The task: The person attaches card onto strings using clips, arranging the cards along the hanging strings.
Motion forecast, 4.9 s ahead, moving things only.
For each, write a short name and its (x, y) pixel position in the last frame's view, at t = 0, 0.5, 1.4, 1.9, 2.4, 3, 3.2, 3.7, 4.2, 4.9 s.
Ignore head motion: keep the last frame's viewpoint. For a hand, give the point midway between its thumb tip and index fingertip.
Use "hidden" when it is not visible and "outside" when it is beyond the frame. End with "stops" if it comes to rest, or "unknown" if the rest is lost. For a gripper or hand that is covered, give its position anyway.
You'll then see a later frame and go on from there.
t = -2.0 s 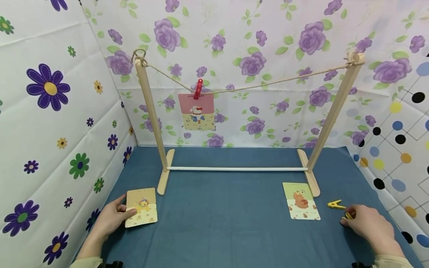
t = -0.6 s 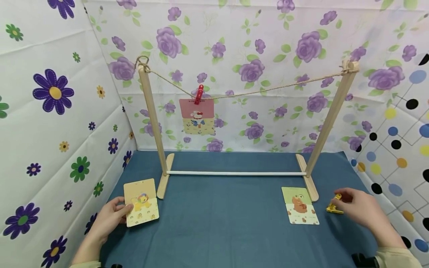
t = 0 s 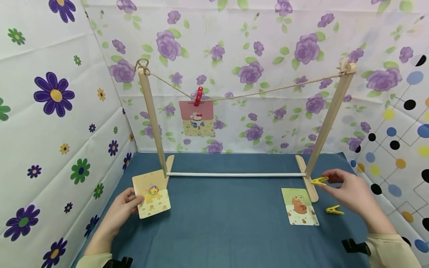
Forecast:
yellow lion card: (151, 194) (163, 186) (180, 179) (193, 176) (204, 172) (217, 169) (220, 168) (226, 162) (230, 160) (232, 155)
yellow clothespin: (320, 181) (313, 170) (309, 163) (306, 159) (307, 156) (304, 152) (303, 150) (298, 145) (295, 140) (295, 135)
left hand: (144, 193) (154, 185) (171, 178) (183, 175) (194, 172) (206, 167) (209, 166) (215, 161) (218, 158) (220, 154)
right hand: (314, 180) (311, 168) (309, 163) (306, 159) (309, 155) (306, 150) (305, 149) (300, 142) (298, 137) (298, 132)

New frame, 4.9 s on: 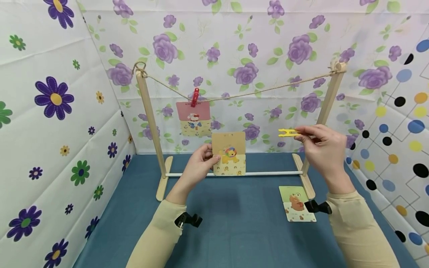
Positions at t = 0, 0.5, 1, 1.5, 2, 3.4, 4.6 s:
yellow lion card: (229, 154) (231, 150) (234, 146) (235, 142) (234, 135) (237, 124) (236, 120)
yellow clothespin: (290, 133) (288, 128) (285, 123) (281, 116) (276, 109) (257, 94) (245, 88)
left hand: (217, 153) (219, 150) (222, 145) (223, 141) (223, 135) (224, 124) (224, 121)
right hand: (291, 130) (290, 124) (288, 119) (285, 111) (279, 104) (258, 90) (246, 83)

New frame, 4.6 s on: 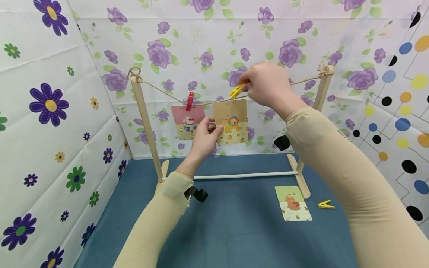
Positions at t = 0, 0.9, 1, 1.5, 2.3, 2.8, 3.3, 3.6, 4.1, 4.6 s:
yellow clothespin: (238, 91) (239, 94) (239, 95) (239, 98) (239, 101) stops
right hand: (239, 87) (239, 90) (240, 90) (240, 93) (239, 96) (239, 97) (238, 98) (237, 99) (234, 98) (241, 98)

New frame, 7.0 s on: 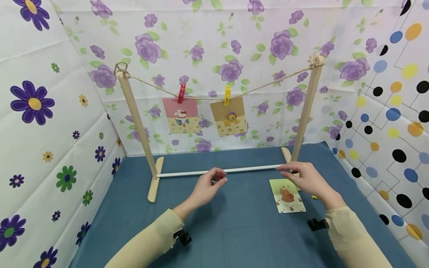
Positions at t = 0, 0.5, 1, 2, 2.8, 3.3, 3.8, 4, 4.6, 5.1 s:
left hand: (224, 176) (235, 179) (244, 181) (267, 181) (276, 184) (280, 187) stops
right hand: (275, 170) (294, 176) (305, 182) (313, 194) stops

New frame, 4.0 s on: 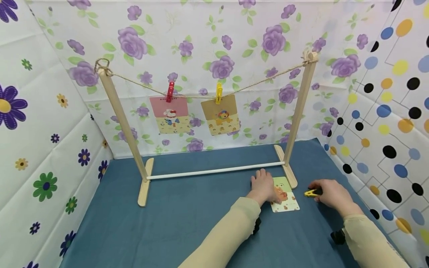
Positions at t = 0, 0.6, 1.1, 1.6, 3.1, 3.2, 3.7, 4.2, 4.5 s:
green bear card: (282, 194) (282, 194) (282, 193) (282, 193) (281, 191) (281, 191) (280, 190) (278, 189) (278, 187)
yellow clothespin: (312, 194) (312, 193) (312, 193) (312, 193) (312, 193) (312, 193) (311, 192) (309, 187) (310, 183)
right hand: (307, 192) (307, 192) (308, 193) (307, 193) (307, 193) (308, 193) (307, 191) (306, 186) (307, 182)

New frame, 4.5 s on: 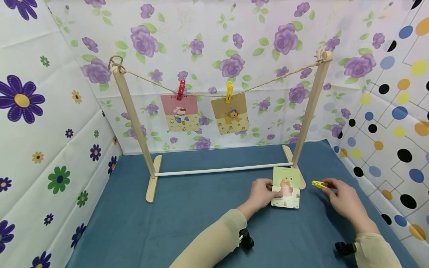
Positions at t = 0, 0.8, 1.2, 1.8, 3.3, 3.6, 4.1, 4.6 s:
green bear card: (286, 188) (281, 179) (281, 177) (282, 175) (280, 158) (280, 155) (281, 147) (282, 139)
yellow clothespin: (320, 185) (325, 173) (326, 170) (328, 163) (330, 144) (332, 138) (332, 126) (332, 112)
left hand: (276, 189) (271, 182) (270, 181) (271, 179) (269, 163) (269, 160) (269, 152) (270, 145)
right hand: (316, 184) (322, 172) (322, 168) (326, 162) (331, 142) (333, 136) (334, 124) (335, 108)

